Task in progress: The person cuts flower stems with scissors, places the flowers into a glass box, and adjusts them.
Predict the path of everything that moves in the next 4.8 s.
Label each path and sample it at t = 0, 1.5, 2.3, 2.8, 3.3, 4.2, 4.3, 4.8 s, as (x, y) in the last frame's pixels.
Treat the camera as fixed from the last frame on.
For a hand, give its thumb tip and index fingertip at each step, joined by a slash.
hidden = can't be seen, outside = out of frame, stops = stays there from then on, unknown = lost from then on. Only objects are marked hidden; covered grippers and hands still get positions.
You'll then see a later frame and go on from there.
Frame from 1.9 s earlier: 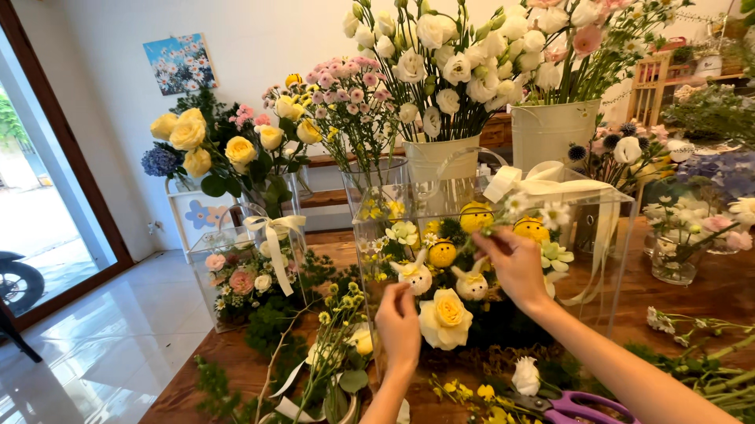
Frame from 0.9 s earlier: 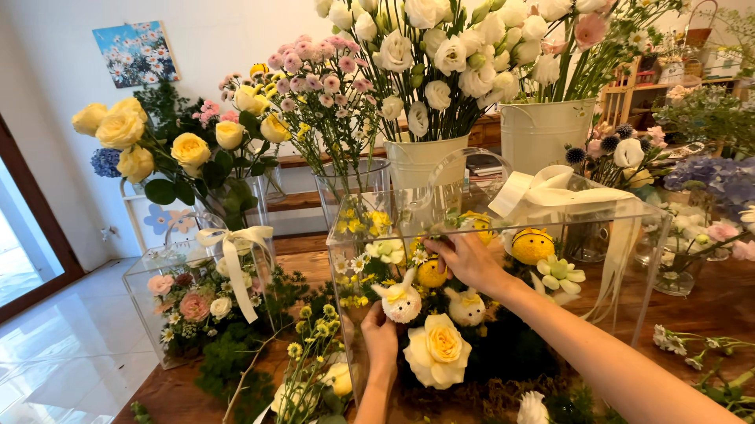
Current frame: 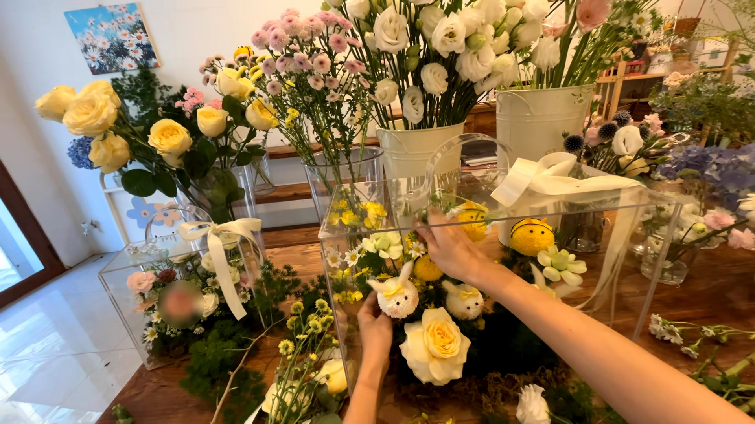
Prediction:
white daisy sprig: (434, 210) (407, 217) (406, 210) (394, 219) (398, 218) (399, 215) (399, 216) (413, 221)
left hand: (391, 304)/(384, 286) (390, 301)/(394, 288) (391, 298)/(393, 297) (398, 294)/(397, 298) (398, 295)/(398, 297) (391, 291)/(396, 292) (390, 290)/(395, 292) (398, 289)/(396, 293)
right hand: (418, 227)/(415, 231) (421, 258)/(409, 233) (417, 243)/(408, 224) (417, 244)/(415, 247) (413, 241)/(411, 241) (429, 254)/(404, 259) (426, 259)/(409, 264) (436, 256)/(416, 248)

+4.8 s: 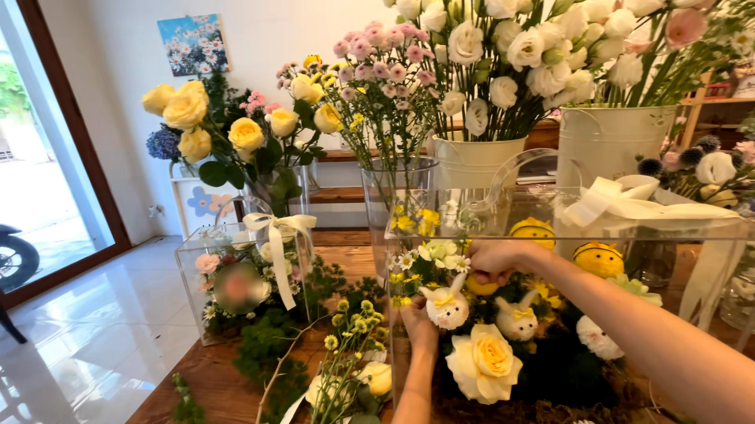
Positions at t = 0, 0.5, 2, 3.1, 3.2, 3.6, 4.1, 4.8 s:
left hand: (439, 301)/(437, 304) (439, 305)/(433, 309) (434, 298)/(433, 296) (436, 319)/(432, 315) (438, 321)/(428, 318) (437, 317)/(434, 315) stops
right hand: (484, 271)/(463, 261) (478, 272)/(477, 277) (466, 277)/(471, 282) (483, 270)/(483, 283) (487, 275)/(464, 268) (471, 269)/(455, 261) (480, 273)/(470, 278) (476, 259)/(462, 253)

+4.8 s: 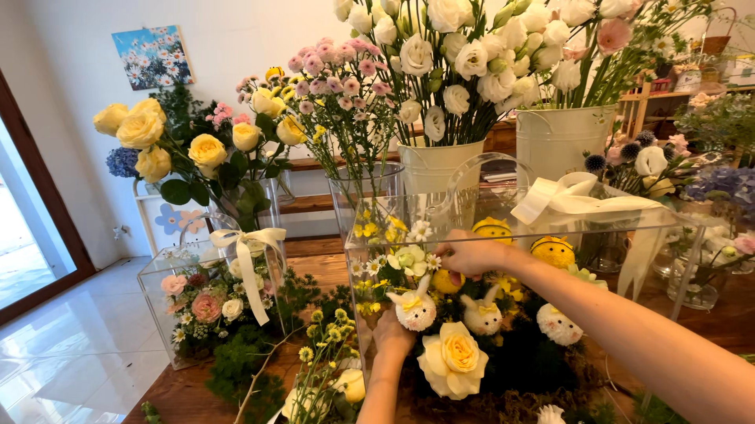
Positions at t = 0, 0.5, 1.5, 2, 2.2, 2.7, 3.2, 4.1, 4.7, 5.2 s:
left hand: (408, 322)/(407, 317) (407, 328)/(405, 324) (410, 324)/(400, 312) (413, 325)/(405, 315) (411, 327)/(406, 318) (404, 333)/(406, 334) (411, 331)/(405, 329) stops
right hand: (444, 261)/(431, 256) (453, 265)/(449, 267) (441, 261)/(439, 259) (447, 262)/(443, 263) (443, 257)/(446, 269) (433, 249)/(434, 247) (431, 250)/(432, 251) (443, 252)/(435, 232) (446, 254)/(433, 235) (449, 253)/(437, 235)

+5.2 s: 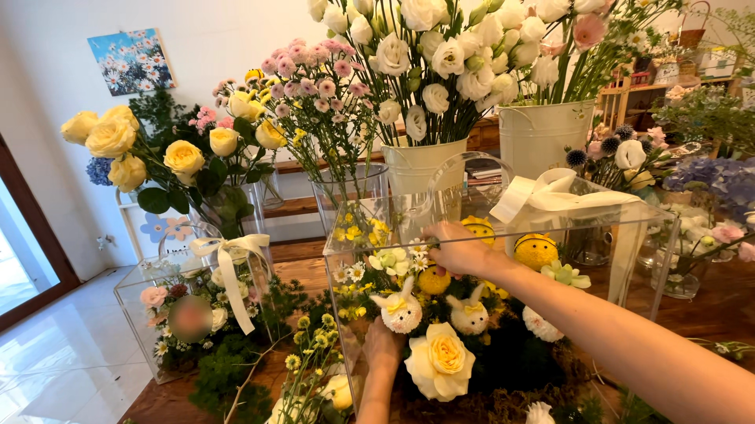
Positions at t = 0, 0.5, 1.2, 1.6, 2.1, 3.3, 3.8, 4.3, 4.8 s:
left hand: (400, 329)/(394, 328) (400, 335)/(392, 334) (396, 331)/(394, 329) (390, 337)/(386, 338) (392, 349)/(391, 341) (380, 330)/(388, 328) (381, 325)/(383, 332) (391, 319)/(398, 324) (389, 310)/(398, 316)
right hand: (433, 253)/(421, 236) (426, 259)/(420, 241) (430, 250)/(423, 241) (436, 256)/(428, 238) (510, 288)/(497, 282) (642, 355)/(616, 353) (491, 324)/(480, 326) (435, 266)/(429, 261) (424, 260)/(419, 256)

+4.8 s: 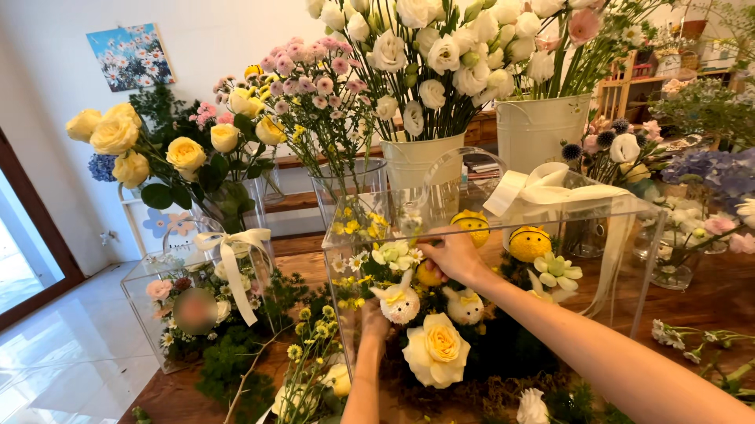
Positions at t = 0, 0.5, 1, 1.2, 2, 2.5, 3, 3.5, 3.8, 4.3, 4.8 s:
white daisy sprig: (413, 236) (419, 234) (416, 219) (415, 228) (410, 220) (399, 233) (401, 245) (410, 248) (433, 287) (414, 283) (380, 253)
left hand: (388, 298)/(397, 304) (389, 301)/(393, 308) (381, 319)/(375, 294) (377, 340)/(381, 331) (384, 246)/(375, 237) (378, 250)/(369, 244) (385, 253)/(384, 241) (392, 266)/(413, 251) (408, 284)/(431, 278) (419, 275)/(410, 258) (376, 249)/(379, 246)
right hand: (421, 247)/(416, 244) (417, 254)/(413, 253) (412, 236)/(408, 233) (416, 233)/(413, 246) (402, 224)/(415, 246) (413, 247)/(408, 255) (414, 271)/(406, 247) (412, 273)/(406, 269) (432, 268)/(429, 269) (414, 270)/(410, 269) (400, 285)/(409, 297)

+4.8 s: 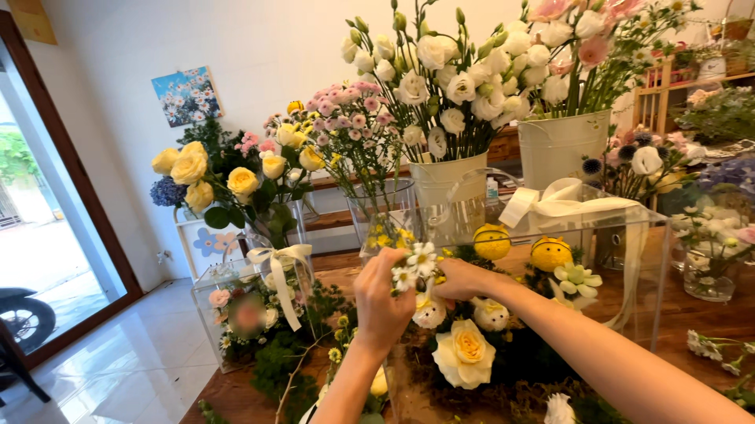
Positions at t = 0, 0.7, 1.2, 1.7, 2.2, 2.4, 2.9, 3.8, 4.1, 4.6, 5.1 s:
white daisy sprig: (415, 266) (435, 259) (528, 351) (565, 370) (509, 348) (497, 358) (496, 380) (529, 367) (526, 366) (492, 387) (481, 385)
left hand: (411, 264)/(414, 260) (415, 269)/(425, 256) (559, 365)/(557, 371) (647, 419)/(647, 416) (579, 389)/(581, 391) (550, 388)/(554, 390) (535, 405)/(544, 409) (569, 409)/(577, 420) (568, 409)/(574, 419) (555, 403)/(561, 415) (546, 403)/(555, 411)
right hand: (434, 298)/(442, 309) (464, 290)/(452, 266) outside outside outside outside outside outside outside outside outside

